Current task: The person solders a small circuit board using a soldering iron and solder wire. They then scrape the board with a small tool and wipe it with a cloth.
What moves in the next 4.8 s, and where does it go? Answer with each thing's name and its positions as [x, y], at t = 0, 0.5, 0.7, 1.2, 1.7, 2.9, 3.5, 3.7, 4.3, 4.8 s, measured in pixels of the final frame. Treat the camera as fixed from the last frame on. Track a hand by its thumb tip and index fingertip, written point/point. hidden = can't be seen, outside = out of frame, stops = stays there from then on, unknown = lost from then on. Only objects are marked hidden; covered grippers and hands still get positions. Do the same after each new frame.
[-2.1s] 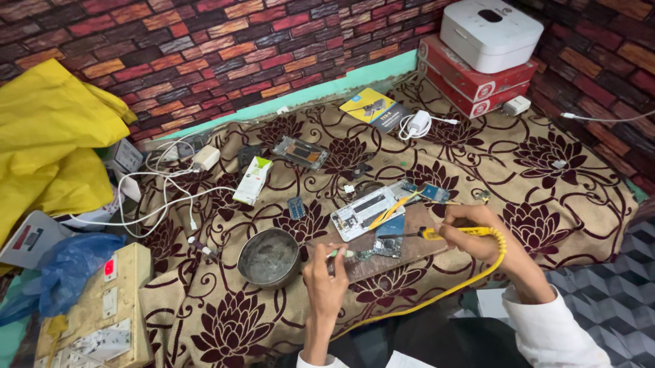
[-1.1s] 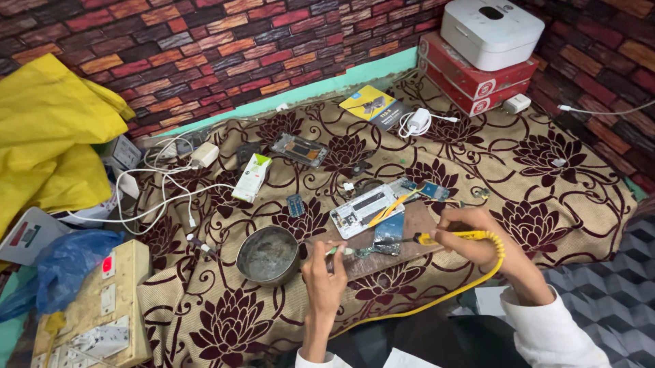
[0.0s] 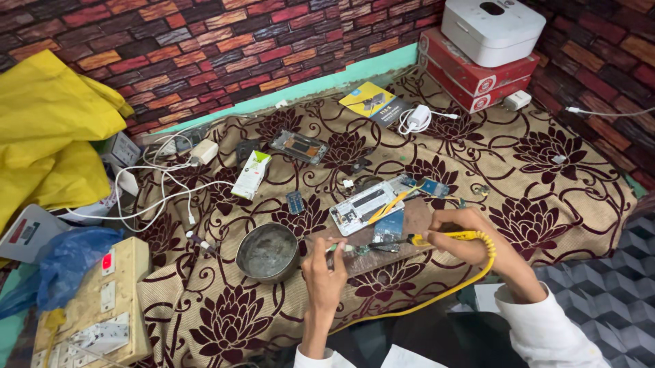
left hand: [340, 244]/[337, 244] [341, 245]/[336, 246] [341, 245]/[336, 246] [341, 246]/[337, 246] [339, 247]/[336, 247] [340, 243]/[335, 247] [341, 244]/[338, 247] [343, 246]/[339, 247] [343, 255]/[339, 249] [330, 263]/[323, 251]
right hand: [429, 236]/[438, 235] [429, 237]/[440, 236] [429, 236]/[439, 236] [429, 238]/[439, 243] [429, 239]/[441, 242] [427, 241]/[439, 242] [423, 248]/[436, 247] stops

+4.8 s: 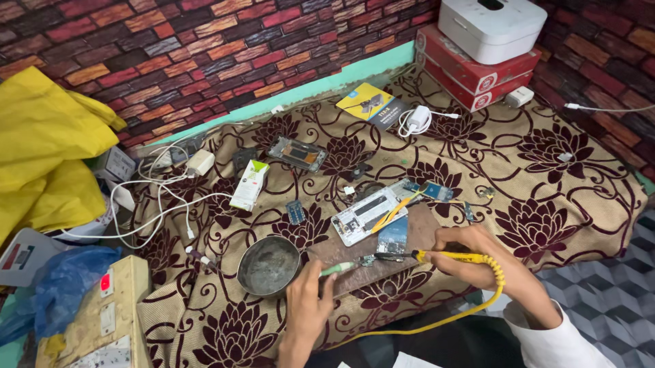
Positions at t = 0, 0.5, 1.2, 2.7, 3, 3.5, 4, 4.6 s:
left hand: [332, 275]/[324, 262] [332, 277]/[324, 272] [451, 268]/[451, 255] [346, 262]/[344, 258] stops
right hand: [431, 259]/[442, 255] [432, 261]/[436, 244] [434, 261]/[437, 246] [427, 262]/[436, 256] [427, 256]/[436, 243] [428, 260]/[436, 250] [428, 250]/[443, 256] [429, 255]/[443, 254]

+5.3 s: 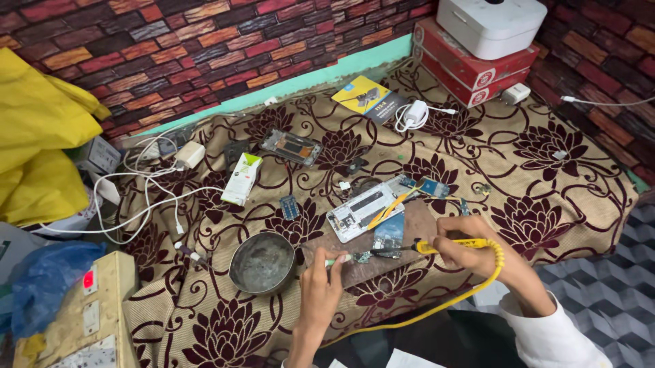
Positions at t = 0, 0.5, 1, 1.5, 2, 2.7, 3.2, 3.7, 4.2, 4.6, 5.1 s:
right hand: [436, 242]/[452, 253] [432, 251]/[446, 253] [436, 250]/[451, 255] [433, 249]/[447, 253] [439, 250]/[446, 253] [432, 250]/[443, 254] [426, 262]/[431, 261] [427, 253]/[438, 258] [429, 260]/[437, 259] [429, 248]/[442, 257] [423, 258]/[432, 250]

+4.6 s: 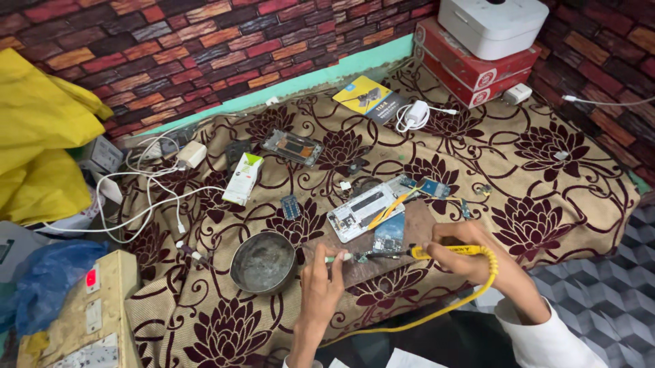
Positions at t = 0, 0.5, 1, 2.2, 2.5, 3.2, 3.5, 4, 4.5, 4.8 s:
yellow soldering iron: [425, 251] [425, 255] [425, 255] [424, 253] [444, 244] [452, 246] [434, 255] [432, 254] [431, 247] [431, 248]
large blue circuit board: [389, 234] [389, 234] [389, 234] [389, 234] [389, 234] [386, 237] [383, 243] [381, 254] [377, 256] [376, 259]
left hand: [340, 255]/[335, 255] [340, 255]/[336, 256] [339, 256]/[336, 256] [338, 255]/[334, 257] [338, 255]/[333, 256] [343, 245]/[342, 247] [343, 242]/[342, 242] [336, 247]/[334, 246] [337, 259]/[335, 260] [335, 264]/[332, 265]
right hand: [428, 248]/[441, 257] [423, 258]/[431, 250] [426, 259]/[433, 258] [423, 255]/[437, 255] [446, 244]/[457, 246] [454, 248]/[466, 249] [435, 257]/[442, 256] [435, 256]/[442, 257] [432, 248]/[438, 248] [431, 249]/[440, 250]

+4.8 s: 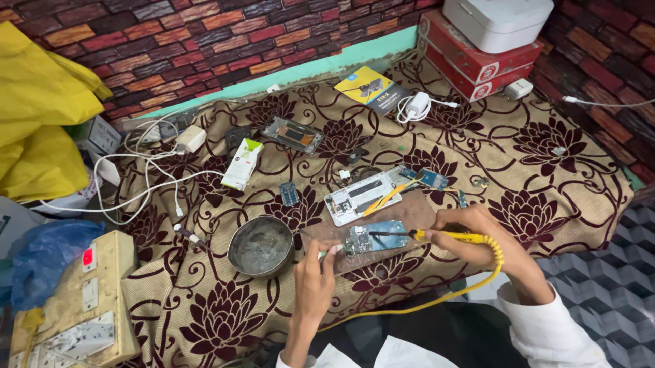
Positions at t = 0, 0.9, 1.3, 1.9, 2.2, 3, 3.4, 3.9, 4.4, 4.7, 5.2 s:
yellow soldering iron: [429, 235] [426, 236] [424, 242] [421, 265] [417, 273] [442, 233] [367, 228] [303, 232] [306, 225] [307, 231] [310, 237]
small green and white screwdriver: [331, 251] [331, 252] [330, 253] [332, 254] [333, 255] [333, 254] [325, 267] [291, 308] [282, 306] [253, 314] [260, 310]
left hand: [332, 249]/[330, 250] [332, 251]/[329, 252] [333, 251]/[329, 254] [334, 252]/[330, 252] [335, 253]/[331, 252] [334, 254]/[330, 253] [325, 273]/[319, 273] [289, 326]/[277, 323] [273, 327]/[264, 324] [244, 330]/[235, 332] [252, 323]/[241, 328]
right hand: [429, 236]/[437, 237] [431, 234]/[441, 241] [426, 244]/[439, 251] [421, 266]/[426, 267] [419, 279]/[418, 274] [446, 234]/[447, 238] [367, 231]/[368, 226] [302, 242]/[304, 233] [309, 234]/[309, 222] [336, 232]/[328, 215] [337, 233]/[329, 224]

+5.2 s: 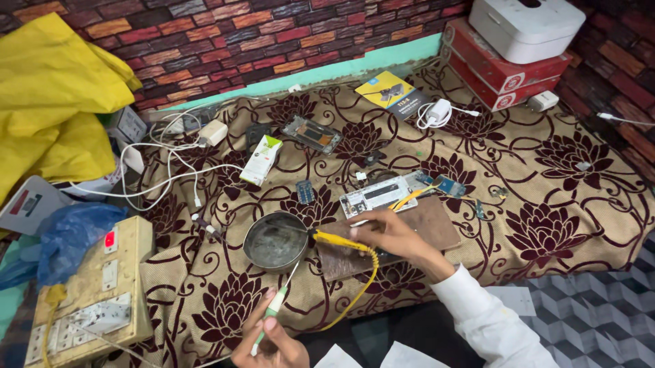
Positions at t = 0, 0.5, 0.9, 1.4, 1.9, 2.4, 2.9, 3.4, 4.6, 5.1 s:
yellow soldering iron: [325, 237] [326, 239] [325, 238] [304, 246] stops
small green and white screwdriver: [274, 305] [273, 307] [272, 308] [273, 309] [290, 304] [408, 273] [417, 273] [431, 227] [414, 242] [407, 238]
large blue circuit board: [386, 251] [386, 251] [386, 251] [386, 251] [386, 251] [386, 251] [386, 251] [391, 240] [375, 231] [359, 223]
left hand: [267, 317]/[256, 321] [264, 319]/[255, 324] [263, 322]/[252, 325] [265, 324]/[252, 326] [284, 317]/[272, 319] [411, 281]/[414, 266] [414, 286]/[415, 261] [426, 277]/[411, 249] [396, 271]/[393, 251] [389, 280]/[392, 252]
right hand: [353, 235]/[345, 225] [349, 255]/[342, 237] [351, 247]/[349, 236] [320, 252]/[317, 241] [339, 230]/[340, 229] [419, 276]/[408, 286] [418, 261]/[410, 268] [442, 233]/[435, 237] [423, 246]/[418, 237] [418, 248]/[421, 246]

